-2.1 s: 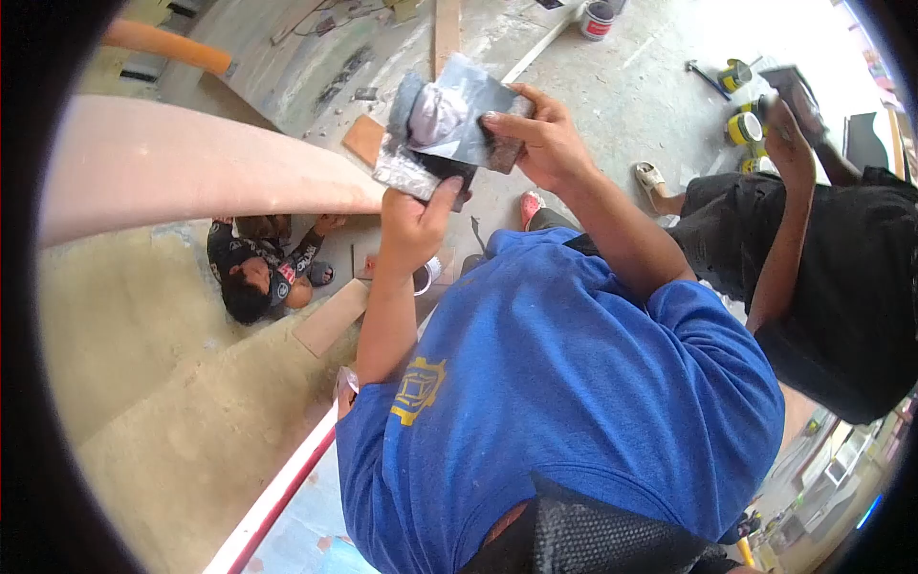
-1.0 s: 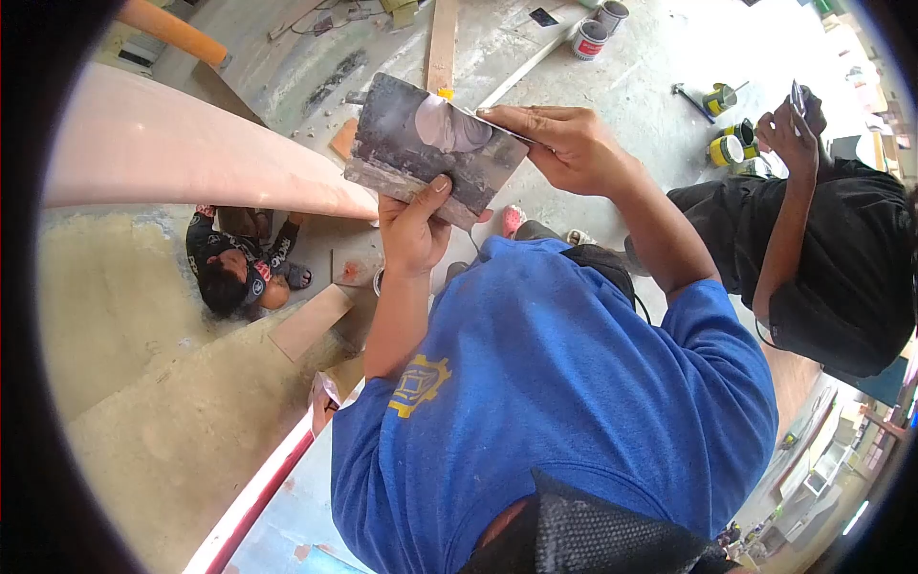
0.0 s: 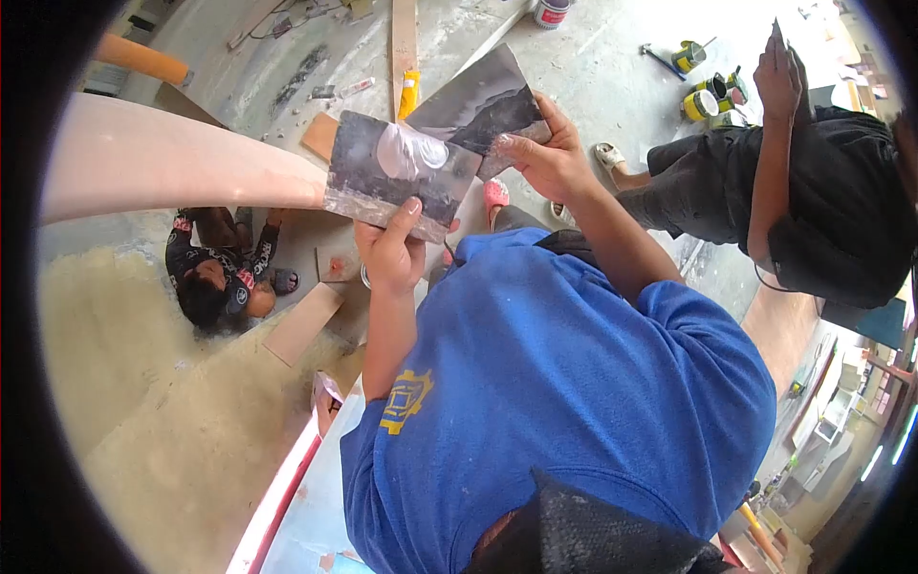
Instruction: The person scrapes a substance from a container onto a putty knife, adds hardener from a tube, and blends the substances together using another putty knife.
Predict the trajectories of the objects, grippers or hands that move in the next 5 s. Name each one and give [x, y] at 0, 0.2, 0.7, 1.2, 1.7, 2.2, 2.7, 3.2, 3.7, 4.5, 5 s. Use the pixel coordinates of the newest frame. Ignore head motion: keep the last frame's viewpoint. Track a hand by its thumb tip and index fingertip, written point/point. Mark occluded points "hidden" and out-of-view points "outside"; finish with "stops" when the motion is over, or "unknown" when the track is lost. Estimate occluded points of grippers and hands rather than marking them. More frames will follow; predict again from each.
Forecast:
wide putty knife with crusted grip: [400, 177] [383, 187] [354, 214] [282, 271] [418, 82] [424, 21] outside outside [321, 2] outside outside
dark metal putty knife: [480, 106] [459, 126] [414, 163] [607, 3] [551, 84] [537, 82] [538, 37] [543, 69] [503, 38] outside outside
left hand: [418, 204]/[398, 166] [403, 213]/[379, 176] [369, 240]/[344, 203] [305, 291]/[280, 266] [430, 111]/[416, 79] [415, 39]/[425, 23] outside outside [318, 17]/[315, 5] outside outside
right hand: [504, 143]/[503, 98] [483, 169]/[470, 130] [462, 168]/[418, 157] [615, 12]/[612, 14] [559, 89]/[562, 80] [543, 83]/[551, 78] [544, 40]/[550, 37] [548, 68]/[548, 66] [508, 36]/[505, 33] outside outside

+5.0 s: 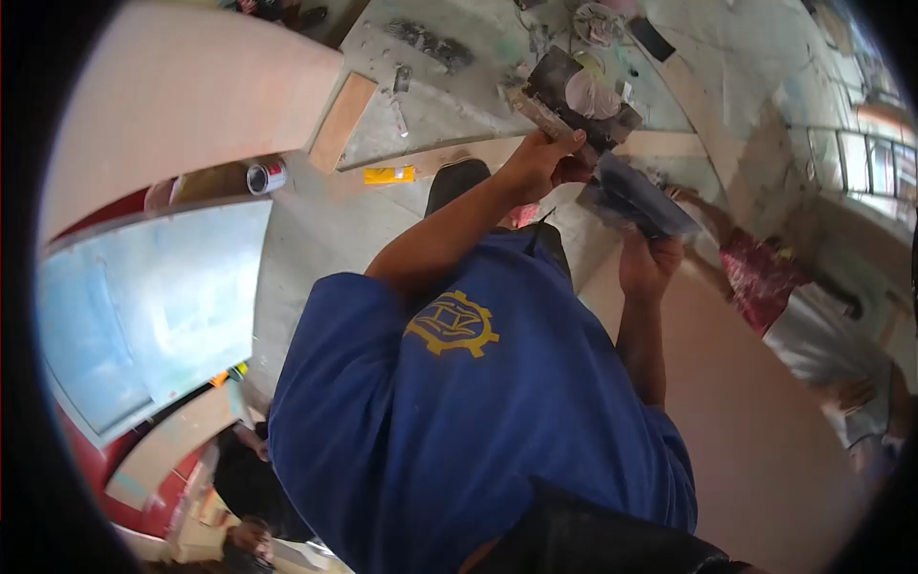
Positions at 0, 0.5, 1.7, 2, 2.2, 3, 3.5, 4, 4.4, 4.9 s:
wide putty knife with crusted grip: [577, 105] [592, 72] outside outside outside outside [666, 10] [673, 57] [660, 61] [662, 70]
dark metal putty knife: [637, 198] [691, 83] [774, 75] outside outside outside outside [644, 30] [626, 28] [633, 37]
white hardener tube with red print: [636, 108] [636, 108] [636, 108] [636, 108] [636, 108] [636, 106] [646, 154] [590, 181] [567, 180] [560, 224]
small black tube cap: hidden hidden hidden [726, 80] [726, 80] [624, 131] [625, 153] [581, 180] [566, 183] [561, 233]
left hand: [580, 130]/[586, 136] [592, 108]/[595, 111] outside outside outside outside/[634, 4] [659, 3]/[651, 13] [666, 48]/[656, 57] [653, 51]/[647, 60] [651, 64]/[643, 72]
right hand: [626, 225]/[646, 199] [693, 106]/[706, 89] [761, 81]/[770, 81] outside outside [624, 109]/[630, 111] [640, 145]/[642, 150] [587, 174]/[589, 180] [569, 176]/[570, 184] [562, 225]/[561, 230]

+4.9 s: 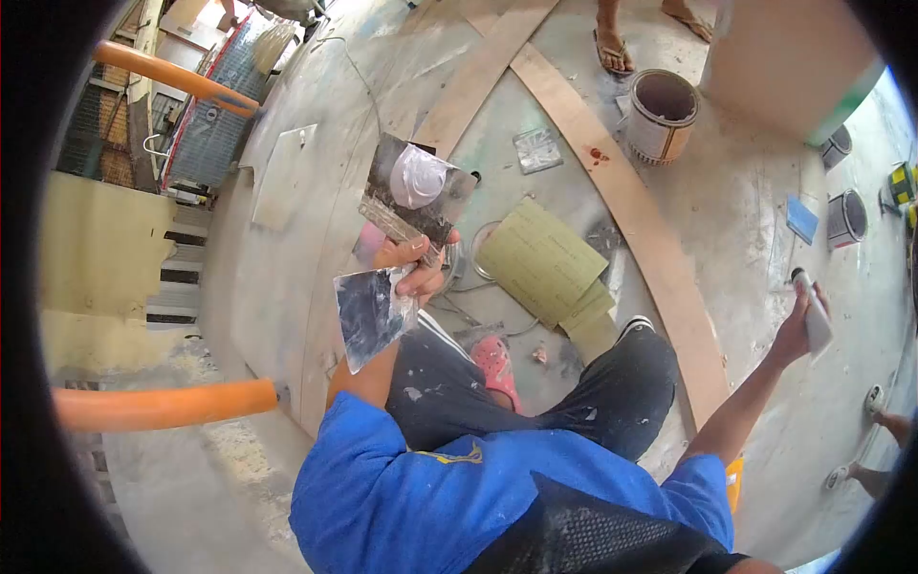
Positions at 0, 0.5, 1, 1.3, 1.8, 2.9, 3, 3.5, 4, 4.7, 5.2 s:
wide putty knife with crusted grip: [416, 197] [442, 191] [454, 192] [473, 204] [577, 116] [456, 121] [469, 121] [438, 126] [420, 125] [507, 122] [601, 210]
dark metal putty knife: [376, 314] [404, 304] [404, 304] [413, 323] [524, 249] [478, 193] [488, 188] [496, 203] [480, 205] [489, 246] [505, 300]
white hardener tube with red print: [813, 313] [788, 307] [826, 346] [775, 346] [718, 174] [628, 150] [633, 157] [658, 134] [623, 141] [721, 110] [691, 127]
small black tube cap: [798, 274] [767, 289] [817, 298] [764, 319] [604, 168] [551, 151] [562, 151] hidden hidden hidden hidden
left hand: [418, 234]/[450, 239] [452, 229]/[460, 227] [456, 233]/[478, 249] [465, 257]/[478, 271] [586, 143]/[633, 149] [483, 116]/[518, 129] [488, 112]/[524, 125] [459, 112]/[501, 122] [450, 112]/[483, 116] [536, 179]/[550, 174] [589, 284]/[610, 259]
right hand: [802, 290]/[806, 288] [776, 298]/[783, 291] [823, 323]/[830, 319] [765, 330]/[777, 330] [721, 202]/[719, 190] [536, 168]/[565, 106] [546, 170]/[573, 106] [545, 148]/[569, 104] [517, 155]/[535, 103] [646, 99]/[671, 71] [637, 136]/[652, 109]

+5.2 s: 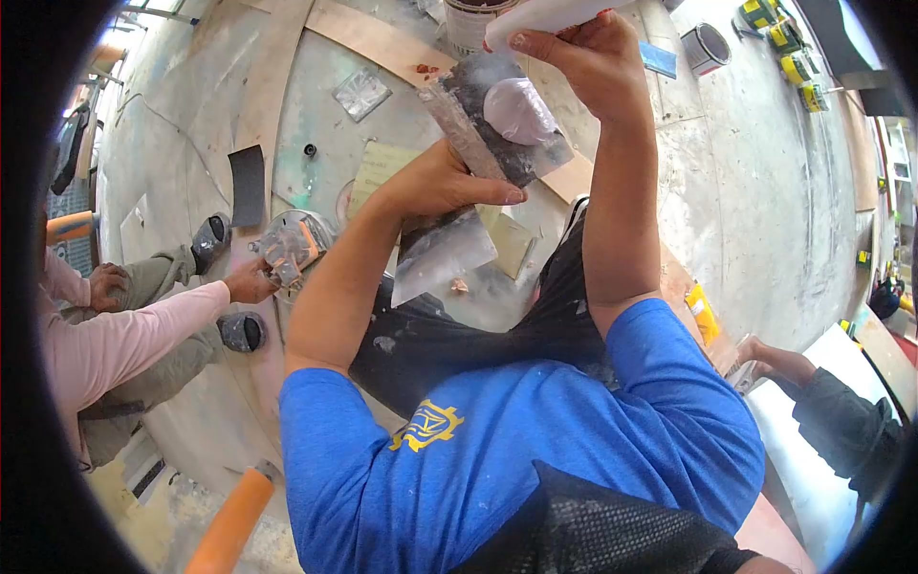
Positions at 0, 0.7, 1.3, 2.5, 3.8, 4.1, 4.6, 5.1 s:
wide putty knife with crusted grip: [496, 122] [496, 128] [493, 128] [489, 127] [493, 169] [490, 171] [445, 127] [317, 86]
dark metal putty knife: [442, 253] [441, 250] [442, 251] [437, 249] [427, 292] [423, 294] [407, 272] [381, 197]
white hardener tube with red print: [552, 14] [524, 26] [537, 16] [537, 12] [497, 80] [475, 78] [646, 8] [500, 89]
left hand: [517, 196]/[523, 165] [510, 200]/[518, 168] [508, 202]/[513, 162] [497, 204]/[503, 169] [493, 257]/[507, 208] [490, 262]/[506, 215] [472, 214]/[485, 160] [371, 95]/[394, 94]
right hand: [518, 38]/[524, 8] [494, 42]/[501, 25] [495, 38]/[504, 23] [482, 39]/[485, 33] outside [431, 9]/outside outside [481, 92]/[484, 71]

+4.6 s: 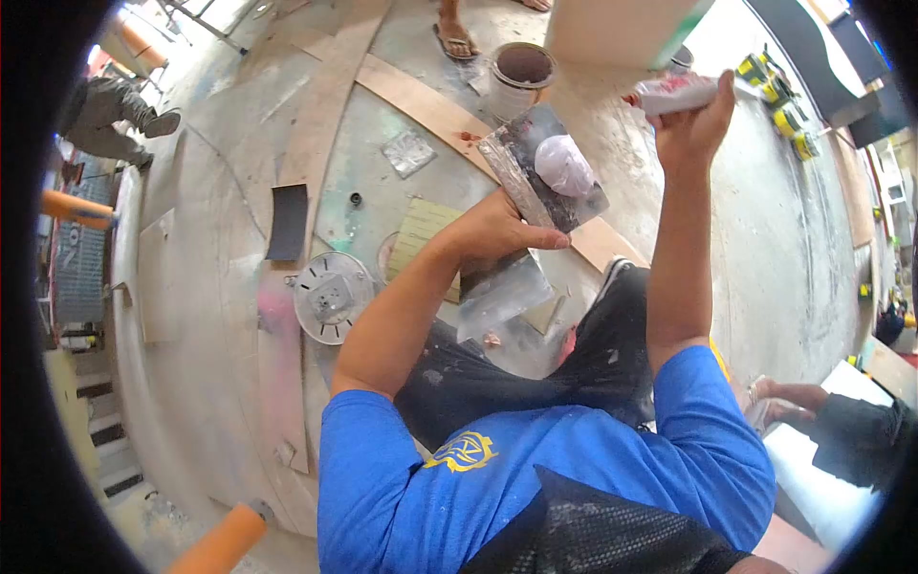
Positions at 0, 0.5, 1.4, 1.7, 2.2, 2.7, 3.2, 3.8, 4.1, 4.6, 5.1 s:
wide putty knife with crusted grip: [544, 175] [442, 124] hidden hidden hidden [713, 190] [662, 256] [723, 311] [748, 320] [757, 327] [747, 328]
dark metal putty knife: [502, 291] [484, 226] [483, 226] [538, 194] [706, 149] [632, 236] [604, 335] [667, 352] [691, 367] [686, 396] [675, 396]
white hardener tube with red print: [683, 95] [584, 150] [597, 163] [603, 161] [774, 214] [650, 383] [684, 400] [716, 396] [732, 400] [722, 400] [705, 402]
small black tube cap: hidden hidden hidden hidden hidden [679, 216] [692, 277] [699, 336] [731, 348] hidden hidden
left hand: [564, 243]/[570, 204] [491, 140]/[502, 144] [525, 160]/[527, 159] [588, 190]/[585, 191] [728, 157]/[728, 181] [693, 190]/[685, 212] [645, 298]/[632, 288] [718, 330]/[703, 332] [750, 340]/[742, 342] [748, 367]/[753, 349] [737, 376]/[739, 366]
right hand: [736, 79]/[691, 75] [573, 151]/[570, 136] [567, 190]/[571, 161] [584, 182]/[600, 152] [774, 202]/[785, 200] [630, 384]/[635, 389] [669, 407]/[672, 408] [703, 418]/[723, 395] [715, 426]/[742, 405] [706, 432]/[729, 400] [699, 420]/[720, 395]

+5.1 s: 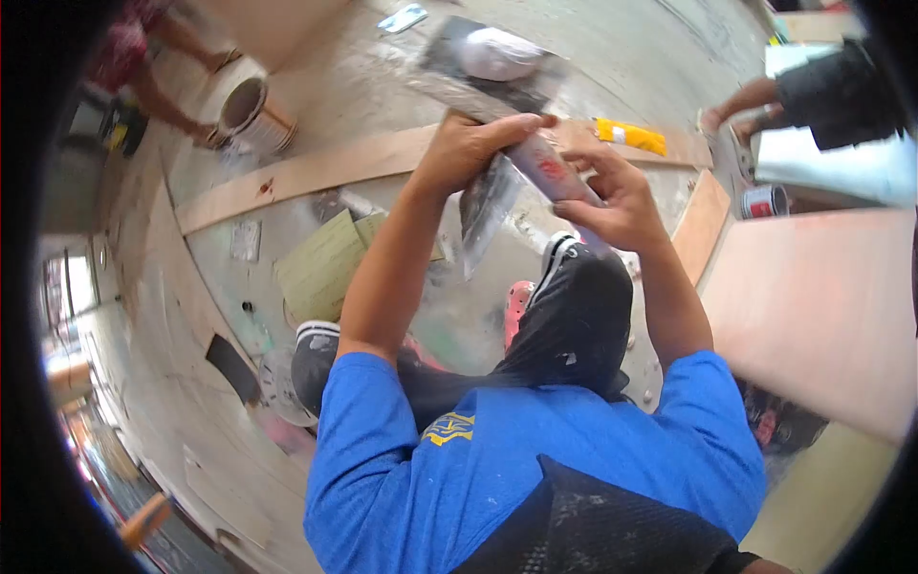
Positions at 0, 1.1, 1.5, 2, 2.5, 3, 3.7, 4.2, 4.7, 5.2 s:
wide putty knife with crusted grip: [488, 72] [480, 102] [471, 97] [441, 80] [448, 90] [471, 97] [457, 119] [494, 117] [500, 115] [507, 113]
dark metal putty knife: [488, 210] [455, 239] [431, 217] [452, 219] [432, 205] [470, 236] [473, 237] [501, 240] stops
white hardener tube with red print: [554, 178] [548, 236] [543, 208] [561, 184] [569, 168] [595, 187] [657, 231] [645, 232] [650, 236] [652, 228]
left hand: [537, 121]/[543, 108] [518, 160]/[522, 147] [494, 120]/[508, 130] [483, 101]/[494, 103] [475, 99]/[497, 105] [509, 118]/[526, 120] [498, 161]/[496, 157] [523, 167]/[516, 154] [527, 170]/[518, 152] [535, 166]/[524, 149]
right hand: [567, 202]/[567, 156] [553, 213]/[540, 185] [571, 263]/[550, 241] [606, 223]/[612, 183] [587, 236]/[624, 165] [560, 200]/[602, 165] [652, 224]/[668, 226] [638, 226]/[647, 225] [635, 216]/[643, 217] [640, 226]/[646, 223]

